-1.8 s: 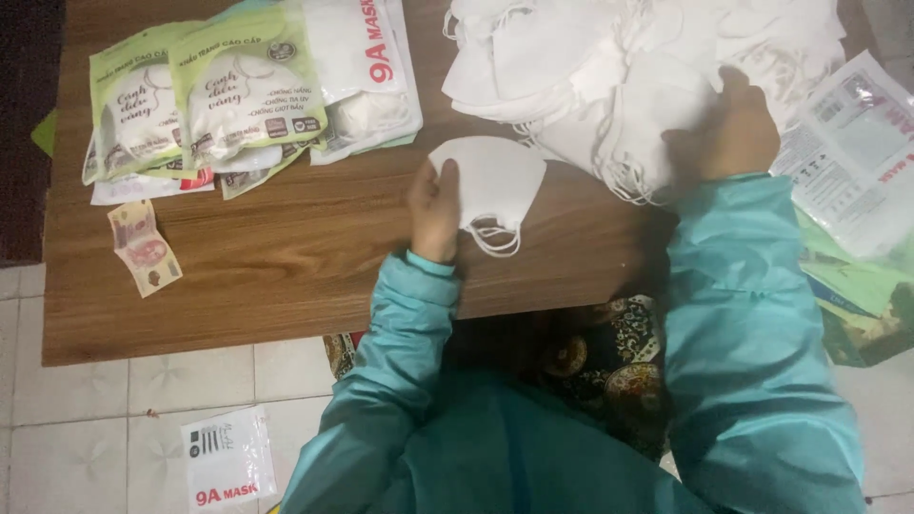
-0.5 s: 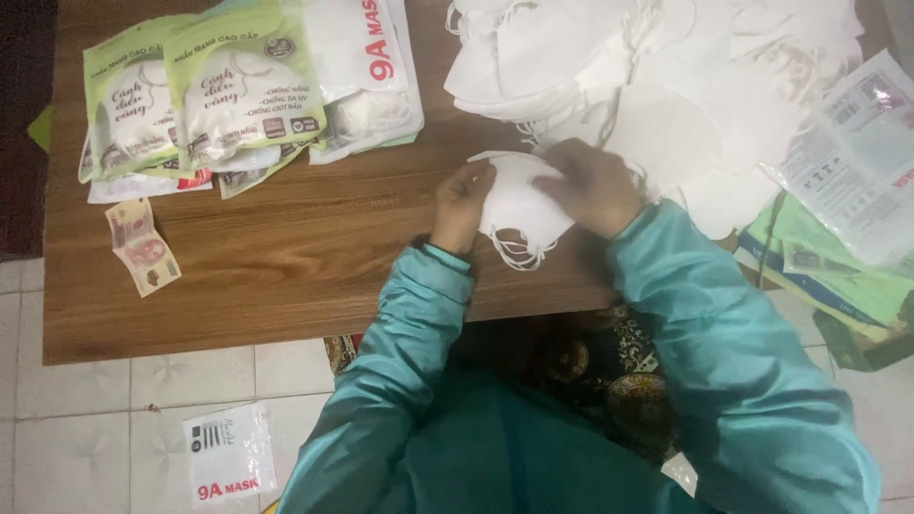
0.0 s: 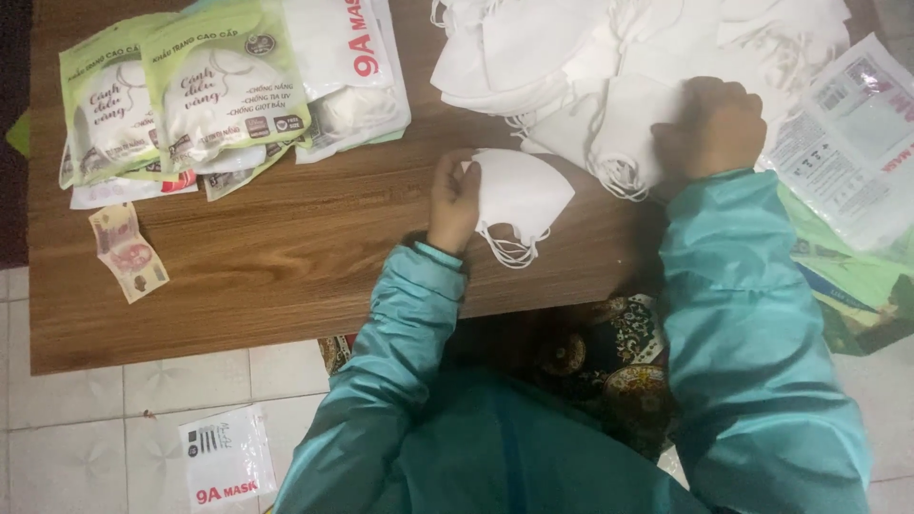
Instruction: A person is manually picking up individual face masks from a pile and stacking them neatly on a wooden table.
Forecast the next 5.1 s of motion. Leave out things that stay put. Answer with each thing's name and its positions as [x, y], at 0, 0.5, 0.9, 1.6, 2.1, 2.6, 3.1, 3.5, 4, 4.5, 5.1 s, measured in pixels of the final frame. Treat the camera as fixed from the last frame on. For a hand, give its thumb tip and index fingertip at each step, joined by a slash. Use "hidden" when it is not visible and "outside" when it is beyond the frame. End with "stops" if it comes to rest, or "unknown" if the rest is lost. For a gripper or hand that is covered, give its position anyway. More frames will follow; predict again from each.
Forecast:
white face mask: [643, 126] [638, 116] [524, 190] hidden hidden hidden hidden hidden hidden hidden hidden
white face mask: hidden hidden hidden [636, 122] [570, 165] [515, 184] hidden hidden hidden hidden hidden
white face mask: hidden hidden hidden hidden hidden hidden hidden [543, 157] [523, 188] hidden hidden
left hand: [473, 167]/[477, 157] [480, 171]/[486, 157] [486, 165]/[487, 159] [485, 168]/[484, 157] [480, 166]/[491, 158] [473, 163]/[482, 164] [472, 157]/[479, 165] [465, 153]/[475, 160] [492, 175]/[484, 155] [492, 180]/[493, 170] [493, 180]/[494, 170]
right hand: [675, 128]/[691, 111] [690, 92]/[692, 86] [529, 169]/[534, 154] [687, 99]/[682, 100] [593, 131]/[593, 112] [530, 165]/[537, 146] [550, 175]/[564, 141] [596, 142]/[587, 127] [560, 169]/[543, 154] [671, 130]/[704, 93] [673, 112]/[697, 89]

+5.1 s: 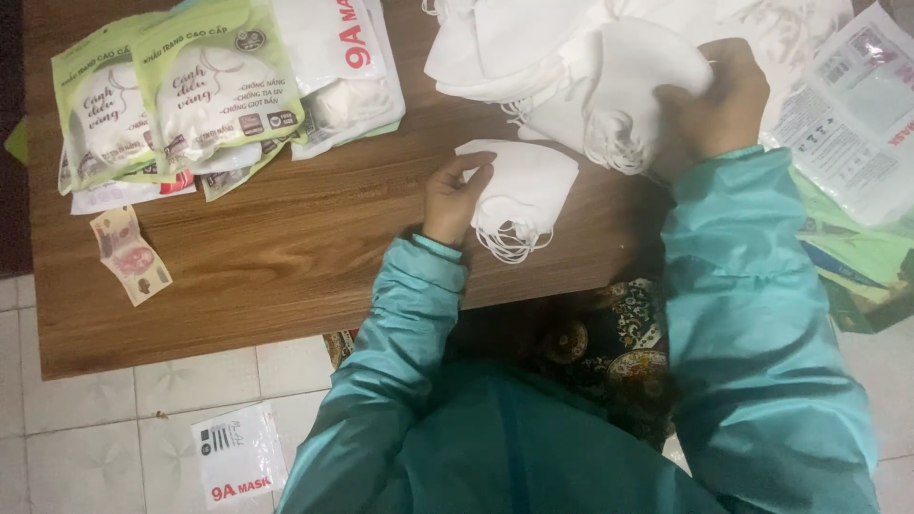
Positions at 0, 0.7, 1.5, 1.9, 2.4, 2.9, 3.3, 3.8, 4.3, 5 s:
white face mask: [646, 83] [616, 88] hidden hidden hidden hidden hidden hidden hidden hidden
white face mask: hidden hidden [638, 89] [632, 83] [515, 164] hidden hidden hidden hidden hidden
white face mask: hidden hidden hidden hidden hidden [640, 95] [636, 86] [640, 88] [574, 153] hidden
right hand: [671, 89]/[696, 64] [663, 75]/[662, 77] [657, 113]/[694, 78] [671, 75]/[686, 56] [528, 164]/[539, 145] [670, 112]/[695, 72] [674, 90]/[681, 66] [672, 92]/[681, 49] [595, 129]/[593, 105] [657, 108]/[688, 82]

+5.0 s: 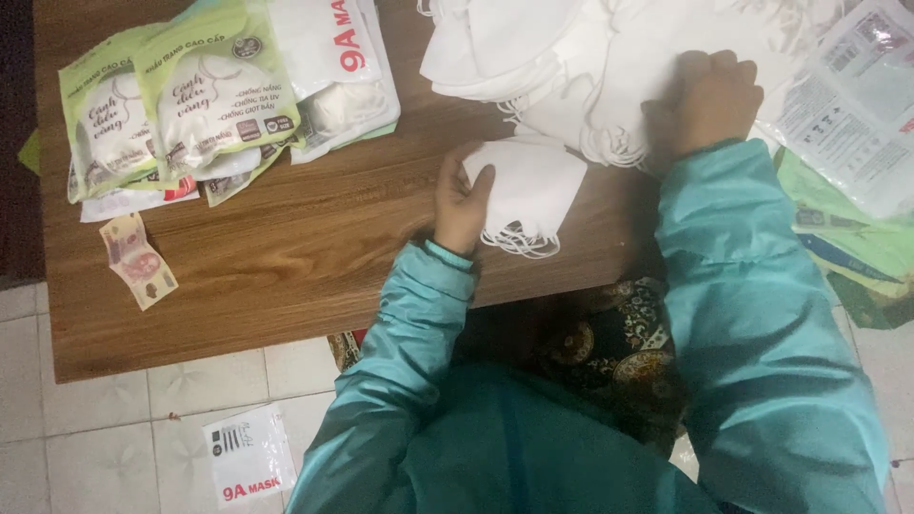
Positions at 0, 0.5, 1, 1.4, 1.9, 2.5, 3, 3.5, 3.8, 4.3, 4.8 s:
white face mask: [640, 86] [644, 82] [606, 95] [549, 135] [523, 167] [533, 118] [570, 127] [535, 170] hidden hidden hidden
white face mask: hidden hidden hidden hidden hidden hidden hidden hidden hidden [636, 86] [571, 124]
left hand: [488, 169]/[480, 146] [491, 169]/[496, 158] [486, 159]/[494, 154] [481, 160]/[491, 154] [460, 149]/[490, 147] [496, 169]/[496, 156] [493, 160]/[495, 169] [498, 169]/[496, 155] [497, 170]/[489, 146] [501, 175]/[505, 165] [488, 161]/[503, 161]
right hand: [656, 104]/[687, 76] [686, 82]/[695, 77] [626, 82]/[625, 76] [573, 127]/[561, 115] [524, 149]/[530, 129] [561, 112]/[559, 106] [596, 116]/[595, 81] [551, 163]/[554, 142] [652, 94]/[663, 106] [670, 96]/[674, 77] [596, 112]/[591, 88]

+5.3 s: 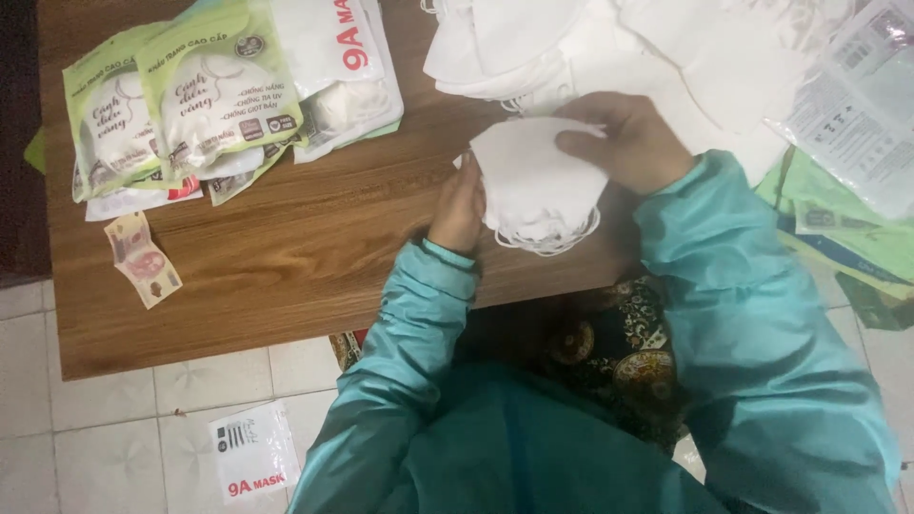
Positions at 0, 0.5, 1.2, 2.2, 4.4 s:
stack of white face masks: [540, 193] [534, 187] [527, 185] [520, 181] hidden
white face mask: [536, 164] [540, 142] [494, 154] hidden hidden
left hand: [470, 153]/[499, 142] [477, 158]/[493, 151] [428, 150]/[447, 135] [471, 162]/[472, 145] [535, 129]/[547, 132]
right hand: [560, 135]/[552, 119] [584, 98]/[577, 92] [571, 102]/[566, 100] [602, 97]/[591, 81] outside

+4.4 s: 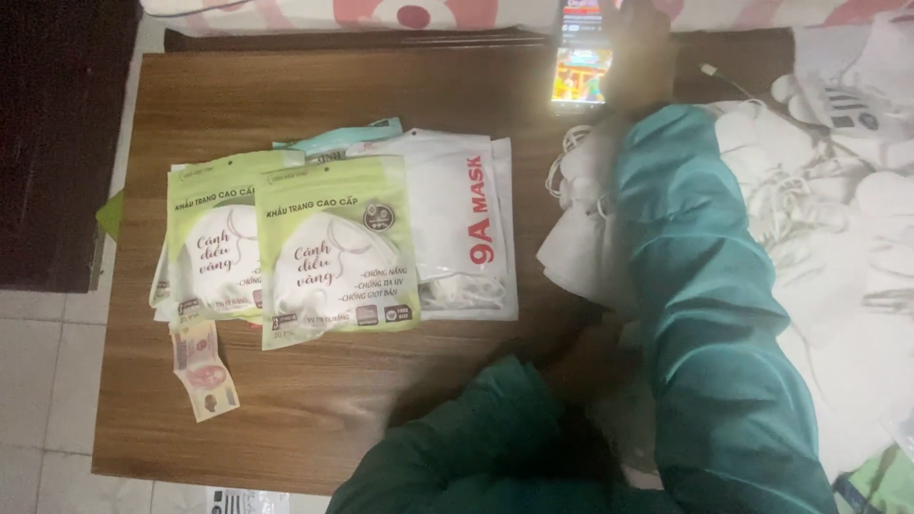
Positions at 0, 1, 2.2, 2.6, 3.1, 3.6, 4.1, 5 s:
stack of white face masks: hidden [660, 377] [644, 431] [677, 467] [679, 478] [647, 482] [530, 404] [545, 406]
white face mask: hidden hidden [758, 425] [691, 461] hidden hidden hidden hidden
white face mask: hidden hidden hidden hidden hidden hidden [659, 388] [698, 382]
left hand: [645, 344]/[650, 337] [641, 338]/[643, 321] [606, 421]/[608, 380] [625, 452]/[647, 434] [620, 453]/[638, 431] [633, 462]/[634, 433] [502, 393]/[411, 389] [539, 405]/[541, 384]
right hand: [614, 22]/[613, 19] [799, 371]/[786, 332] [823, 453]/[817, 435] [758, 453]/[753, 445] [753, 489]/[760, 464] [708, 481]/[698, 452] [656, 418]/[690, 361] [741, 386]/[761, 399]

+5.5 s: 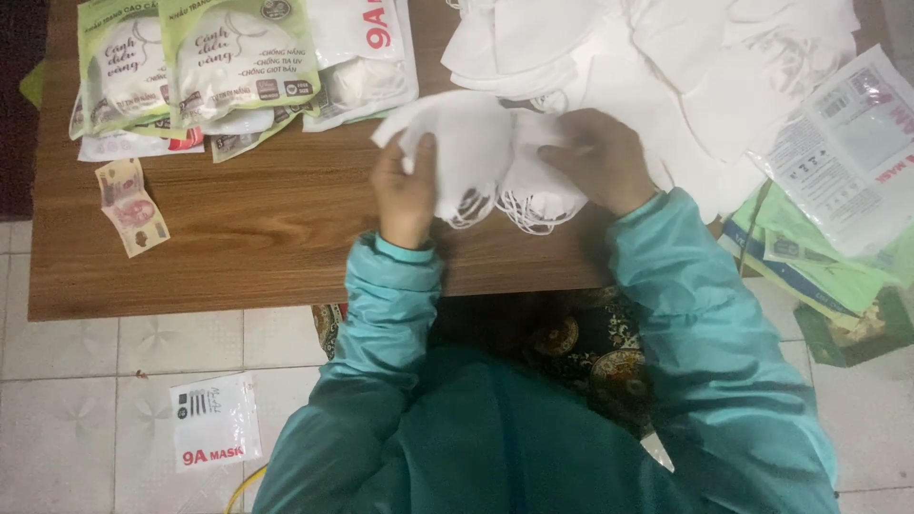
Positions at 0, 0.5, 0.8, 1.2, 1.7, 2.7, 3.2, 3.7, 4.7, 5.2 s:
stack of white face masks: [440, 147] [431, 138] [440, 144] [461, 159] [469, 165] [478, 167] [474, 164] [491, 176] [495, 195] [506, 199]
white face mask: hidden [531, 162] [586, 136] [593, 136] [559, 174] hidden hidden hidden hidden hidden
white face mask: hidden hidden hidden hidden hidden [587, 136] [568, 166] hidden hidden hidden
white face mask: hidden hidden hidden hidden hidden hidden hidden [587, 137] [541, 185] [523, 195]
left hand: [434, 136]/[428, 122] [401, 139]/[401, 121] [414, 142]/[416, 127] [437, 149]/[440, 132] [459, 154]/[465, 141] [445, 154]/[454, 138] [457, 147]/[462, 133] [458, 155]/[458, 146] [467, 155]/[475, 155] [473, 159]/[483, 158]
right hand: [538, 152]/[556, 124] [519, 190]/[546, 136] [593, 148]/[609, 107] [642, 132]/[642, 129] [583, 142]/[585, 129] [620, 135]/[623, 106] [589, 137]/[592, 127] [587, 123]/[608, 113] [554, 154]/[554, 129] [537, 162]/[540, 147]

